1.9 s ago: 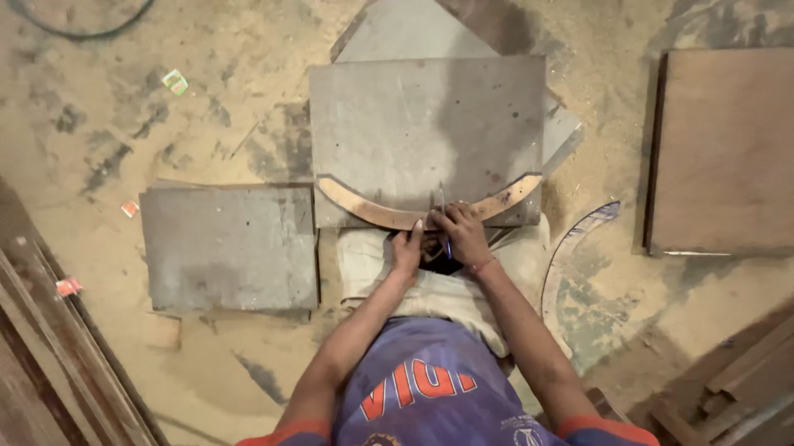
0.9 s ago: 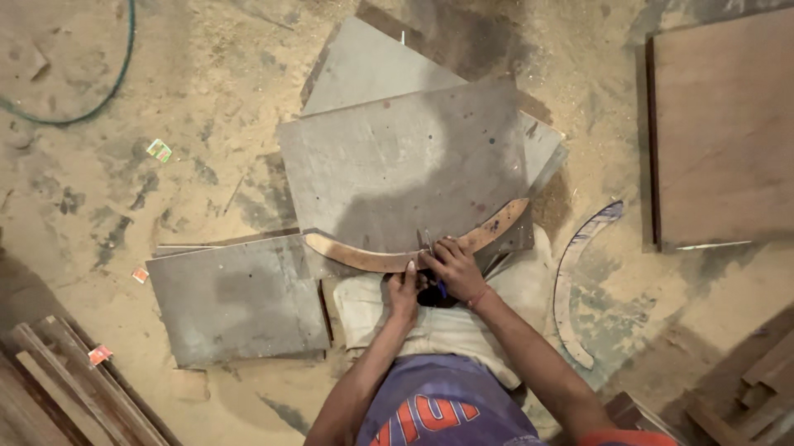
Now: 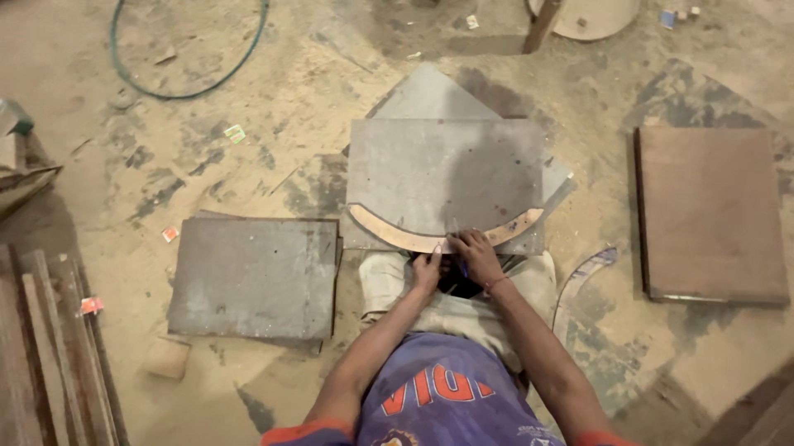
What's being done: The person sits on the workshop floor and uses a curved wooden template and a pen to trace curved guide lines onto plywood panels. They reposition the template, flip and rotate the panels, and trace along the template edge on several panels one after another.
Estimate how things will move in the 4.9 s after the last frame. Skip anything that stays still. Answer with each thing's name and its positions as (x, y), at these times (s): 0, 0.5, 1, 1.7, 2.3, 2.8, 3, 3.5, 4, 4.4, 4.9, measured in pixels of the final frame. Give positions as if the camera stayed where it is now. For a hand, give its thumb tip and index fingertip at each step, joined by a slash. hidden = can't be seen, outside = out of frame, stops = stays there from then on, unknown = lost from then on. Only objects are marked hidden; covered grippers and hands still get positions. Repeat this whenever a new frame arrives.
curved wooden template: (440, 244) (439, 248) (489, 237) (492, 244) (494, 253) (490, 245) (485, 245) (472, 244) (488, 255) (494, 244) (472, 226)
blue pen: (462, 263) (454, 267) (511, 263) (512, 269) (513, 271) (508, 267) (501, 268) (486, 270) (498, 278) (507, 266) (491, 239)
speckled grey plywood panel: (444, 185) (444, 188) (447, 189) (423, 189) (369, 164) (252, 134) (250, 152) (262, 139) stops
plain grey plywood panel: (428, 98) (428, 98) (428, 98) (428, 98) (428, 98) (428, 98) (428, 98) (436, 157) (449, 171) (444, 180) (446, 173)
left hand: (443, 235)/(450, 239) (435, 235)/(443, 239) (414, 230)/(428, 236) (368, 210)/(367, 209) (318, 189)/(322, 191) (221, 131)/(222, 138) (233, 143)/(238, 147) (365, 143)/(344, 121) (377, 195)/(350, 165) (378, 213)/(340, 179) (398, 217)/(359, 188)
right hand: (449, 250)/(440, 229) (443, 253)/(433, 229) (498, 257)/(504, 231) (487, 262)/(500, 248) (486, 266)/(504, 252) (486, 265)/(502, 251) (479, 264)/(496, 246) (465, 263)/(481, 245) (483, 269)/(499, 242) (484, 268)/(500, 227) (472, 238)/(473, 211)

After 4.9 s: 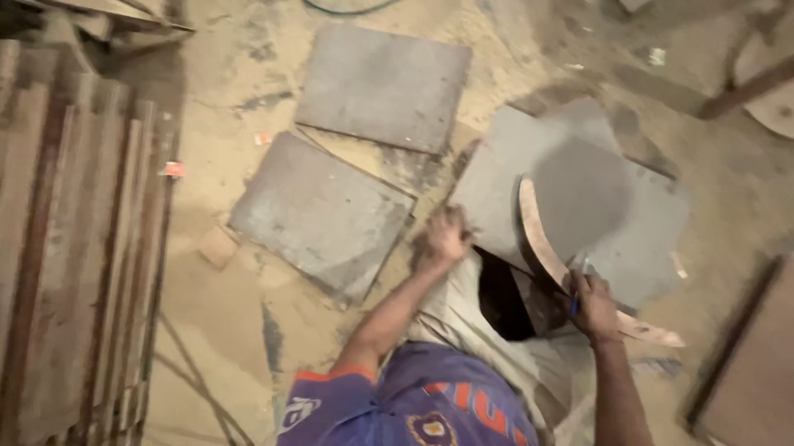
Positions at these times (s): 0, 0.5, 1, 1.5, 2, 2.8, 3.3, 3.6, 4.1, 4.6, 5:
curved wooden template: (562, 278) (577, 198) (587, 185) (576, 207) (577, 210) (581, 205) (578, 204) (578, 204) (580, 202) (584, 202) (589, 205)
blue pen: (576, 300) (607, 209) (679, 202) (699, 248) (703, 249) (704, 243) (702, 243) (702, 242) (691, 228) (694, 224) (694, 220)
plain grey plywood panel: (564, 213) (564, 201) (574, 205) (569, 223) (563, 228) (562, 228) (554, 230) (552, 231) (551, 233) stops
left hand: (492, 234)/(468, 187) (515, 161)/(529, 128) (525, 145)/(543, 94) (516, 132)/(538, 117) (516, 144)/(529, 125) (528, 133)/(538, 115) (519, 138)/(527, 120) (518, 137)/(524, 119) (519, 137)/(526, 117) (576, 172)/(546, 123) (584, 199)/(548, 160)
right hand: (556, 289)/(570, 263) (582, 210)/(598, 168) (636, 207)/(669, 179) (680, 230)/(686, 214) (681, 235)/(683, 218) (671, 231)/(681, 216) (679, 229)/(679, 214) (676, 229)/(682, 214) (652, 220)/(682, 216) (672, 211)/(680, 206) (652, 214)/(680, 205)

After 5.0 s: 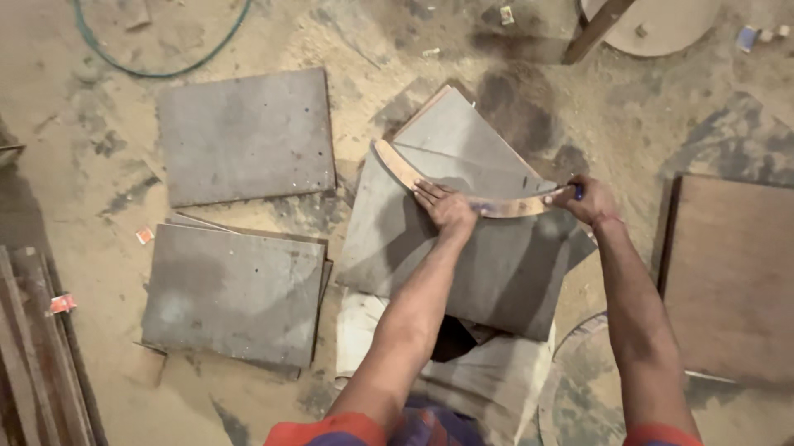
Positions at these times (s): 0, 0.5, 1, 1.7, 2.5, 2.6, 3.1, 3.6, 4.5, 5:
blue pen: (577, 191) (443, 151) (414, 138) (440, 157) (598, 157) (581, 147) (410, 122) (523, 168) (368, 177) (390, 202)
left hand: (473, 201)/(425, 174) (464, 192)/(426, 169) (462, 195)/(426, 178) (489, 211)/(435, 181) (481, 219)/(439, 200) (482, 217)/(440, 198) (472, 206)/(444, 196) (472, 201)/(448, 168) (463, 202)/(449, 166) (465, 200)/(452, 161)
right hand: (537, 198)/(562, 177) (415, 143)/(409, 140) (382, 134)/(379, 130) (418, 163)/(414, 163) (588, 170)/(583, 168) (556, 156)/(554, 153) (389, 134)/(388, 139) (504, 143)/(501, 137) (390, 196)/(393, 196) (414, 221)/(417, 219)

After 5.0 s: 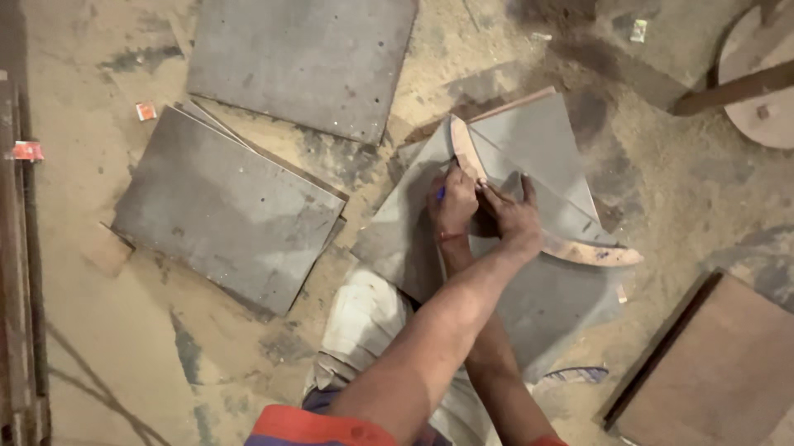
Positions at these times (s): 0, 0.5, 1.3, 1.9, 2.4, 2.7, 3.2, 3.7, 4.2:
curved wooden template: (536, 240) (534, 239) (521, 232) (529, 237) (528, 234) (532, 238) (517, 252) (502, 248) (501, 252)
blue pen: (443, 191) (512, 277) (651, 306) (537, 286) (603, 308) (636, 280) (622, 300) (608, 305) (602, 312)
plain grey plywood panel: (496, 258) (496, 258) (496, 258) (496, 258) (496, 258) (496, 258) (493, 259) (474, 259) (472, 272)
left hand: (518, 218)/(522, 171) (522, 213)/(521, 167) (522, 236)/(517, 171) (525, 228)/(519, 168) (526, 240)/(523, 177) (482, 149)/(467, 99) (475, 167)/(460, 120) (446, 173)/(431, 135) (436, 182)/(426, 147)
right hand: (462, 222)/(464, 219) (503, 247)/(504, 242) (663, 275)/(663, 270) (546, 263)/(547, 259) (622, 280)/(624, 274) (644, 248)/(677, 246) (628, 270)/(656, 270) (608, 282)/(631, 282) (605, 293)/(619, 289)

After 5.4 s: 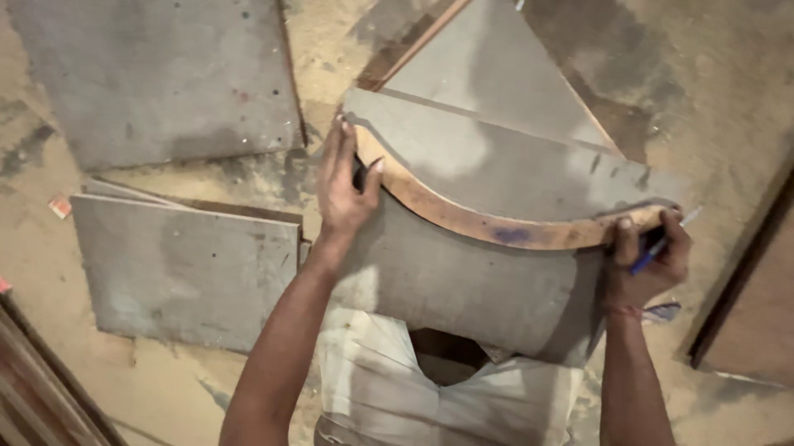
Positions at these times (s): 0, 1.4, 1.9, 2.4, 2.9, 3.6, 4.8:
curved wooden template: (490, 229) (492, 207) (506, 211) stops
blue pen: (653, 251) (673, 244) (669, 253) (666, 262) (684, 234) (671, 238) (675, 220)
left hand: (378, 159)/(346, 122) (384, 162)/(342, 96) (389, 169)/(345, 97) (385, 171)/(341, 101) (385, 170)/(342, 104) (383, 172)/(341, 105) (508, 263)/(502, 200)
right hand: (629, 222)/(660, 214) (645, 215)/(690, 195) (634, 218)/(630, 203) (641, 217)/(647, 205) (648, 212)/(696, 193) (628, 209)/(682, 190) (624, 200)/(686, 181)

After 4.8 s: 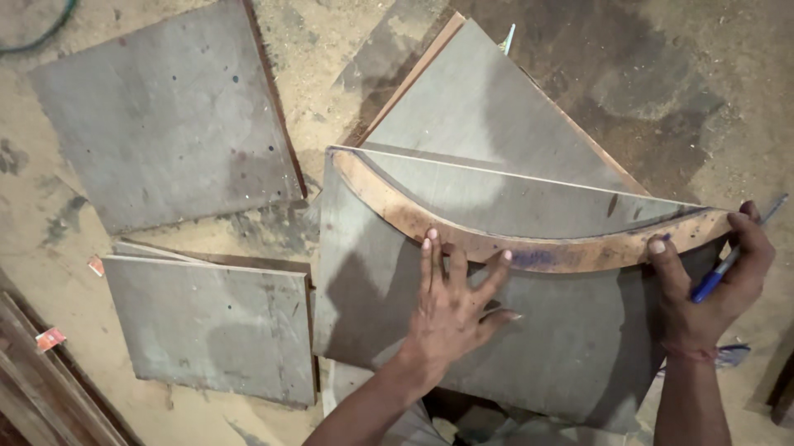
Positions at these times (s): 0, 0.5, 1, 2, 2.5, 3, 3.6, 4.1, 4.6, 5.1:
curved wooden template: (515, 254) (508, 253) (505, 259) (498, 252) (502, 254) (506, 240) (507, 245) (500, 241) (513, 223) (513, 228)
blue pen: (725, 266) (552, 243) (487, 216) (525, 239) (684, 240) (614, 274) (611, 293) (609, 289) (608, 267) (614, 270)
plain grey plywood panel: (496, 287) (496, 290) (492, 290) (496, 289) (486, 288) (481, 280) stops
left hand: (521, 319)/(507, 249) (503, 313)/(505, 252) (505, 314)/(504, 254) (505, 316)/(503, 258) (500, 316)/(504, 256) (490, 281)/(484, 243) (490, 267)/(491, 222) outside outside outside
right hand: (655, 243)/(734, 217) (504, 227)/(492, 208) (459, 229)/(445, 217) (495, 249)/(490, 244) (636, 239)/(620, 220) (572, 262)/(609, 222) (560, 274)/(603, 233) (572, 267)/(604, 236) (580, 254)/(611, 227) (579, 263)/(610, 241)

